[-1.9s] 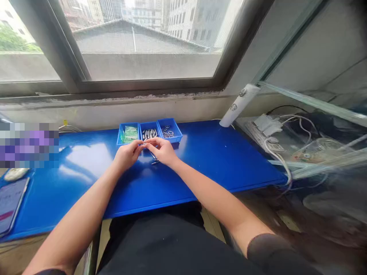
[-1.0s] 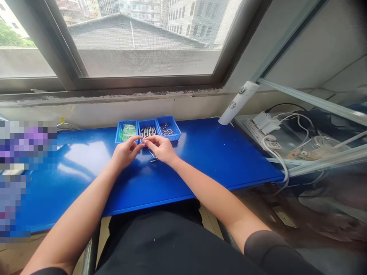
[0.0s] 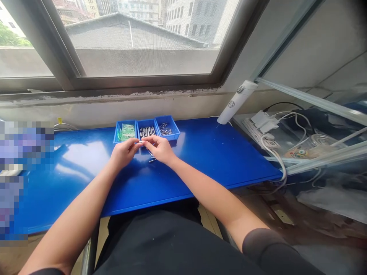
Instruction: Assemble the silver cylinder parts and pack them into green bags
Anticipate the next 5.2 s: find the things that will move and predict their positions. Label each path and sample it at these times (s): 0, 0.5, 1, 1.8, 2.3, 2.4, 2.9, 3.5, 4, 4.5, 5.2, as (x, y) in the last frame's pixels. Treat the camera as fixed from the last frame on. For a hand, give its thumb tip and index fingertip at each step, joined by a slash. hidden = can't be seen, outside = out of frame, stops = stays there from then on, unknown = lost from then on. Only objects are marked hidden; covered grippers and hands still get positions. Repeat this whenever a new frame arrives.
silver cylinder: hidden hidden hidden hidden hidden hidden (141, 166) (135, 168) (145, 139) (142, 143) (141, 143)
left hand: (141, 146)/(140, 144) (143, 146)/(143, 141) (143, 147)/(141, 149) (135, 141)/(134, 147) (129, 138)/(132, 143) (129, 138)/(131, 143) (131, 139)/(131, 147) (131, 139)/(131, 147) (141, 150)/(144, 141) (142, 147)/(143, 143) (141, 146)/(141, 144)
right hand: (142, 143)/(142, 142) (143, 141)/(143, 147) (147, 136)/(147, 137) (148, 140)/(146, 142) (135, 167)/(129, 163) (139, 162)/(133, 159) (144, 159)/(135, 157) (138, 168)/(131, 170) (147, 139)/(147, 138) (145, 141)/(144, 142) (142, 144)/(142, 142)

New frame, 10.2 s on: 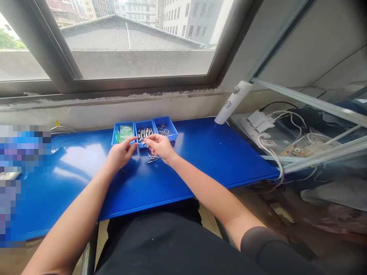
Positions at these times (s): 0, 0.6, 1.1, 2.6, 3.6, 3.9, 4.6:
thin metal pin: (124, 171) (124, 171) (124, 171) hidden (140, 143) stops
right hand: (142, 139)/(145, 141) (146, 142)/(140, 138) (134, 169)/(128, 168) (140, 157)/(132, 161) (140, 144)/(141, 142) stops

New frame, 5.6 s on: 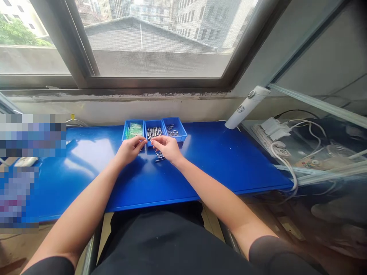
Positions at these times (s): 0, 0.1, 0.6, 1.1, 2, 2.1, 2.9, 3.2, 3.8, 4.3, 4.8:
thin metal pin: (149, 141) (150, 140) (150, 140) (150, 140) (173, 122) (173, 126) hidden hidden hidden hidden hidden
left hand: (146, 143)/(147, 144) (147, 143)/(147, 144) (147, 143)/(146, 145) (145, 141)/(144, 145) (143, 140)/(143, 142) (140, 139)/(142, 140) (147, 142)/(144, 141) (146, 142)/(144, 142) (139, 133)/(138, 134) (125, 130)/(129, 132) (125, 130)/(129, 133)
right hand: (150, 142)/(151, 141) (151, 141)/(152, 141) (151, 142)/(152, 141) (151, 142)/(151, 141) (175, 125)/(174, 125) (176, 126)/(174, 125) (165, 142)/(163, 140) (167, 140)/(162, 139) (166, 139)/(161, 135) (138, 162)/(132, 155) (152, 155)/(145, 156)

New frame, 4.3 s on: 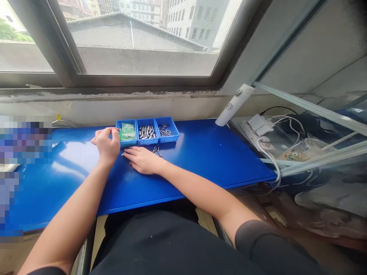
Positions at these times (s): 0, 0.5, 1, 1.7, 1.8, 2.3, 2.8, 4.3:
left hand: (114, 130)/(119, 132) (114, 131)/(119, 134) (135, 141)/(136, 140) (137, 142)/(136, 145) stops
right hand: (129, 163)/(123, 156) (143, 155)/(136, 156) (145, 145)/(142, 138) (142, 142)/(145, 138) stops

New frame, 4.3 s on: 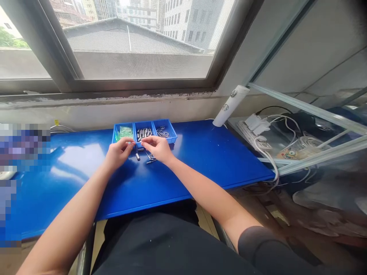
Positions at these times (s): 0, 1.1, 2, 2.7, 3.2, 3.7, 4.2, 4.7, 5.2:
silver cylinder: (138, 157) (138, 157) (138, 157) (138, 157) (137, 156) (142, 151) (139, 145) stops
left hand: (134, 145)/(134, 146) (134, 146)/(135, 144) (132, 143)/(133, 148) (142, 161)/(141, 156) (139, 160)/(138, 158) (142, 154)/(141, 155) (141, 148)/(140, 146) (138, 147)/(138, 145) (138, 147)/(138, 142)
right hand: (139, 144)/(140, 141) (140, 144)/(141, 141) (139, 143)/(140, 141) (167, 124)/(170, 121) (164, 127)/(162, 126) (149, 137)/(146, 136) (141, 147)/(138, 145) stops

